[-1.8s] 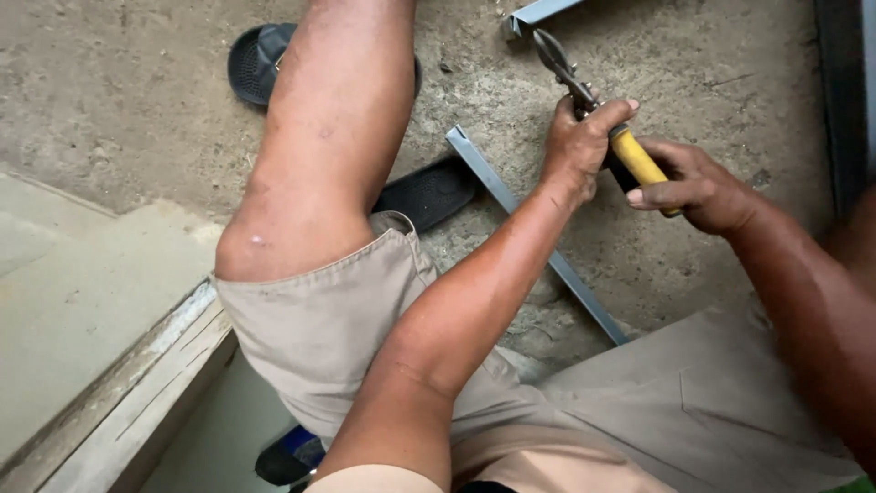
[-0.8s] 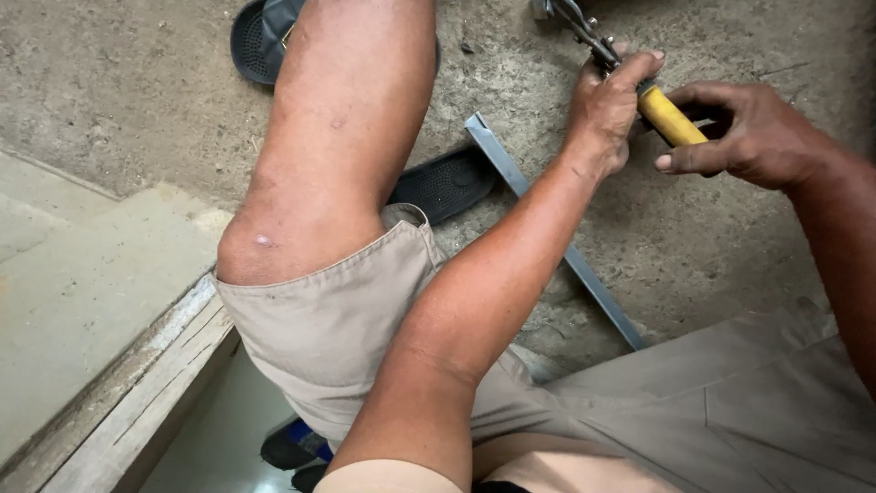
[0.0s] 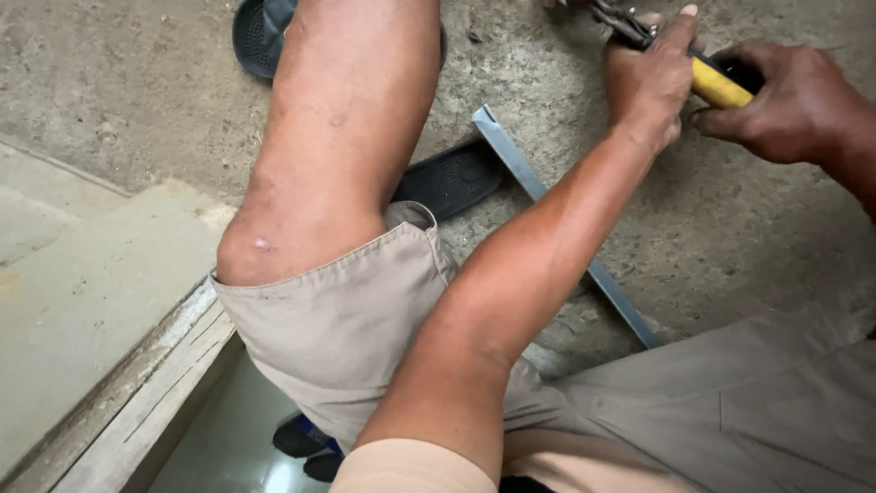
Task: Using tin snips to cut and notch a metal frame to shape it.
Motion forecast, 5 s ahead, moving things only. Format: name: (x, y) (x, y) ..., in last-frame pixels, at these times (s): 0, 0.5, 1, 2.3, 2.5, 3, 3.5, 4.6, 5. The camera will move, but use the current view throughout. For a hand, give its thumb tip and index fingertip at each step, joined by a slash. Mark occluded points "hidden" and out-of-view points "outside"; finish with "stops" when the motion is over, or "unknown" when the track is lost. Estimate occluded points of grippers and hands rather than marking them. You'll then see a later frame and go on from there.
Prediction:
yellow-handled tin snips: (671, 58) (679, 71) (700, 138) (670, 73) (668, 69) (667, 55) (669, 49) (656, 66) (653, 60)
bent galvanized metal frame: (568, 230) (568, 230) outside outside outside outside outside outside (588, 239)
left hand: (684, 13)/(676, 22) (695, 24)/(668, 59) outside (556, 10)/(557, 8) (557, 7)/(560, 7) (563, 4)/(567, 5) (563, 5)/(569, 8) (566, 13)/(569, 12) outside/(563, 8)
right hand: (714, 129)/(728, 66) (707, 157)/(703, 134) (713, 224)/(725, 153) (722, 162)/(710, 78) (720, 158)/(706, 77) (710, 150)/(704, 60) (730, 133)/(730, 66) (689, 151)/(704, 107) (689, 144)/(716, 96)

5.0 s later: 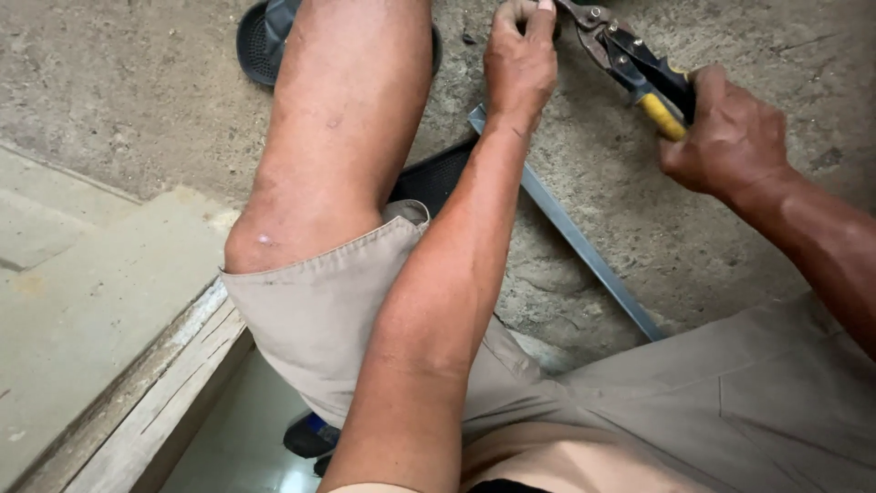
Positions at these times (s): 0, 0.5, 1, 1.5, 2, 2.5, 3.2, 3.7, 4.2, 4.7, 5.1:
yellow-handled tin snips: (635, 63) (651, 115) (656, 120) (647, 120) (707, 90) (722, 100) (693, 103) stops
bent galvanized metal frame: (572, 233) (566, 1) outside outside outside outside outside outside outside (530, 7) (533, 6)
left hand: (547, 7)/(546, 15) outside/(550, 5) outside outside (523, 145)/(480, 123) (544, 124)/(497, 106) (547, 104)/(497, 76) (537, 91)/(502, 60) (574, 94)/(535, 41) (575, 91)/(539, 49) (579, 91)/(543, 53)
right hand: (673, 142)/(697, 95) (678, 195)/(678, 149) (681, 200)/(699, 132) (673, 212)/(716, 124) (683, 205)/(765, 130) (658, 208)/(782, 138) (705, 65)/(753, 3) outside outside (591, 0)/outside outside

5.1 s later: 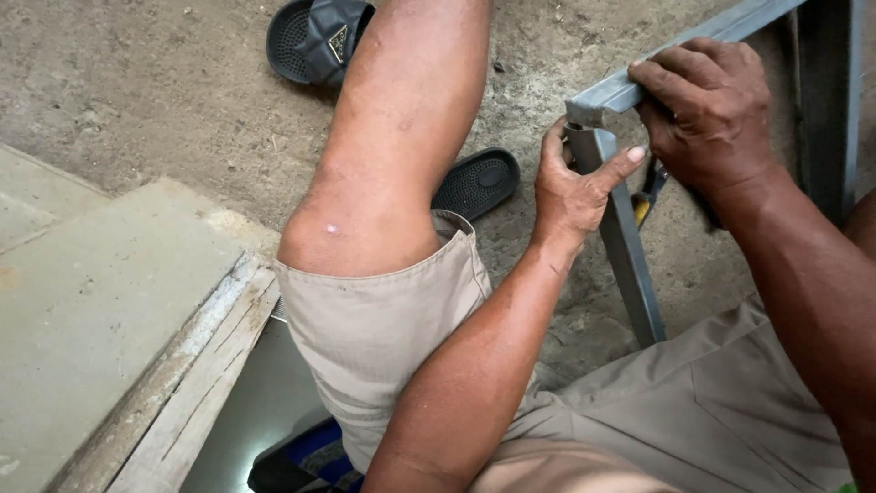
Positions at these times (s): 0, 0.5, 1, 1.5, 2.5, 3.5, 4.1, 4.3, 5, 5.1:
yellow-handled tin snips: (654, 181) (654, 181) (654, 181) (654, 181) (654, 181) (654, 181) (654, 181) (654, 181) (672, 179) (669, 183)
bent galvanized metal frame: (627, 85) (631, 85) (756, 50) (811, 58) (856, 95) (815, 156) (852, 150) (847, 150) outside outside
left hand: (633, 157)/(587, 120) (640, 161)/(583, 114) (568, 161)/(506, 131) (596, 151)/(565, 119) (698, 137)/(700, 135) (686, 145)/(704, 122) (687, 155)/(694, 123) (677, 149)/(687, 118) (697, 121)/(685, 108) (706, 126)/(688, 117)
right hand: (646, 86)/(638, 66) (655, 85)/(647, 64) (776, 55)/(778, 15) (839, 66)/(851, 16) (792, 138)/(811, 112) (746, 118)/(752, 100) (771, 110)/(782, 97) (766, 106)/(785, 90) (635, 237)/(716, 183) (645, 239)/(715, 185)

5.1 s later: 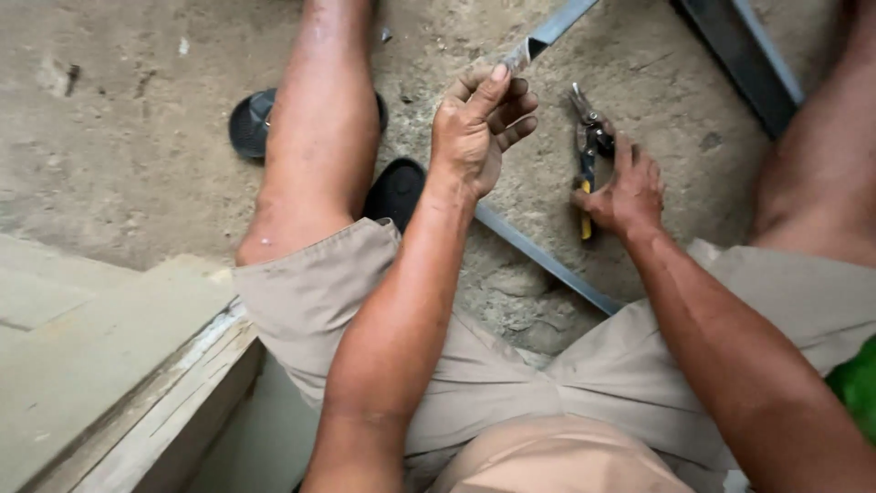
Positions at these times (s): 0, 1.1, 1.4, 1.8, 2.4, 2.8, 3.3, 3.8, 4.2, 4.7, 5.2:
yellow-handled tin snips: (593, 144) (548, 246) (534, 246) (541, 242) (550, 237) (574, 255) (616, 237) (625, 230) (627, 234) (648, 220) (641, 209)
bent galvanized metal frame: (558, 23) (572, 41) (570, 37) (571, 33) (568, 41) (564, 42) (560, 36) (570, 41) (578, 34) (580, 37) (573, 41)
left hand: (494, 75)/(495, 76) (545, 95)/(539, 96) (544, 92)/(539, 95) (543, 92)/(537, 101) (543, 93)/(538, 101) (538, 94)/(537, 97) (531, 88)/(532, 93) (544, 95)/(540, 105) (580, 95)/(559, 119) (586, 97)/(563, 126) (578, 99)/(556, 121)
right hand: (577, 197)/(617, 129) (616, 283)/(542, 251) (610, 330)/(519, 272) (562, 317)/(539, 289) (557, 312)/(541, 272) (575, 317)/(562, 291) (635, 322)/(576, 247) (600, 298)/(602, 242) (602, 303)/(607, 248) (607, 283)/(652, 211) (597, 275)/(655, 201)

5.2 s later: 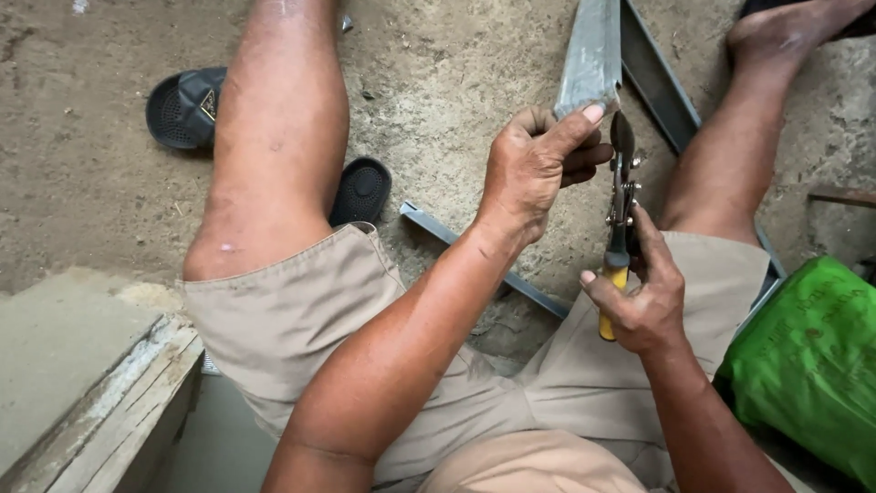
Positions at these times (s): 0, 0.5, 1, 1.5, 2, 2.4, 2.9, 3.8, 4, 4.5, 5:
yellow-handled tin snips: (620, 219) (623, 224) (628, 228) (623, 241) (604, 280) (569, 277) (569, 287) (578, 273) stops
bent galvanized metal frame: (593, 52) (594, 62) (598, 66) (589, 68) (579, 88) (543, 64) (521, 74) stops
left hand: (597, 110)/(562, 131) (598, 112)/(563, 132) (592, 126)/(567, 137) (587, 128)/(561, 140) (523, 99)/(532, 133) (540, 100)/(540, 110) (523, 97)/(529, 106) (528, 91)/(536, 93) stops
right hand: (583, 282)/(634, 212) (582, 281)/(640, 208) (599, 292)/(642, 223) (600, 311)/(631, 245) (586, 349)/(620, 278) (560, 355)/(586, 273) (550, 364)/(587, 277) (553, 351)/(603, 265) stops

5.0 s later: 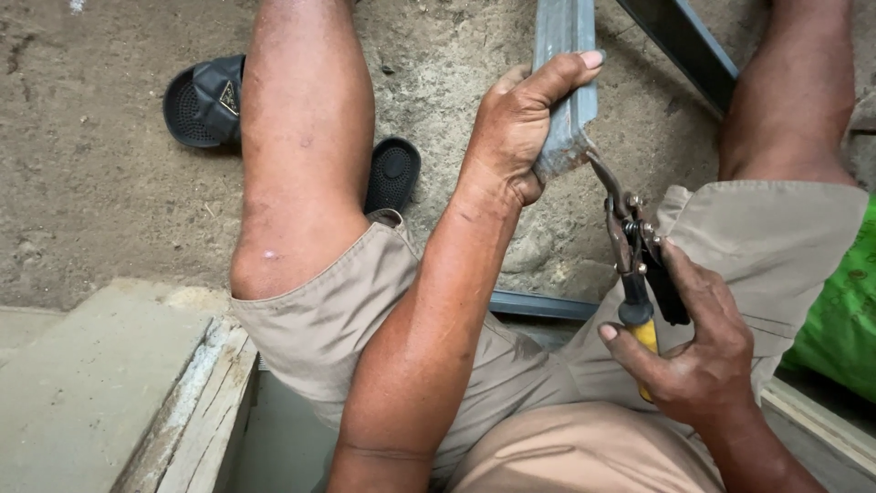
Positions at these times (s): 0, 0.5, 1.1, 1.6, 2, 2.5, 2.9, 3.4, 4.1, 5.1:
yellow-handled tin snips: (634, 252) (636, 254) (680, 250) (674, 248) (674, 248) (660, 250) (651, 249) (650, 241) (664, 228) (682, 241)
bent galvanized metal frame: (565, 38) (567, 41) (563, 42) (562, 42) (564, 43) (562, 43) (565, 42) (559, 48) (557, 50) (560, 61)
right hand: (612, 335)/(667, 246) (616, 338)/(671, 245) (661, 340)/(715, 236) (666, 344)/(713, 239) (664, 342)/(710, 239) (652, 336)/(694, 249) (637, 320)/(684, 243) (643, 305)/(668, 235) (657, 303)/(692, 212) (679, 322)/(707, 220)

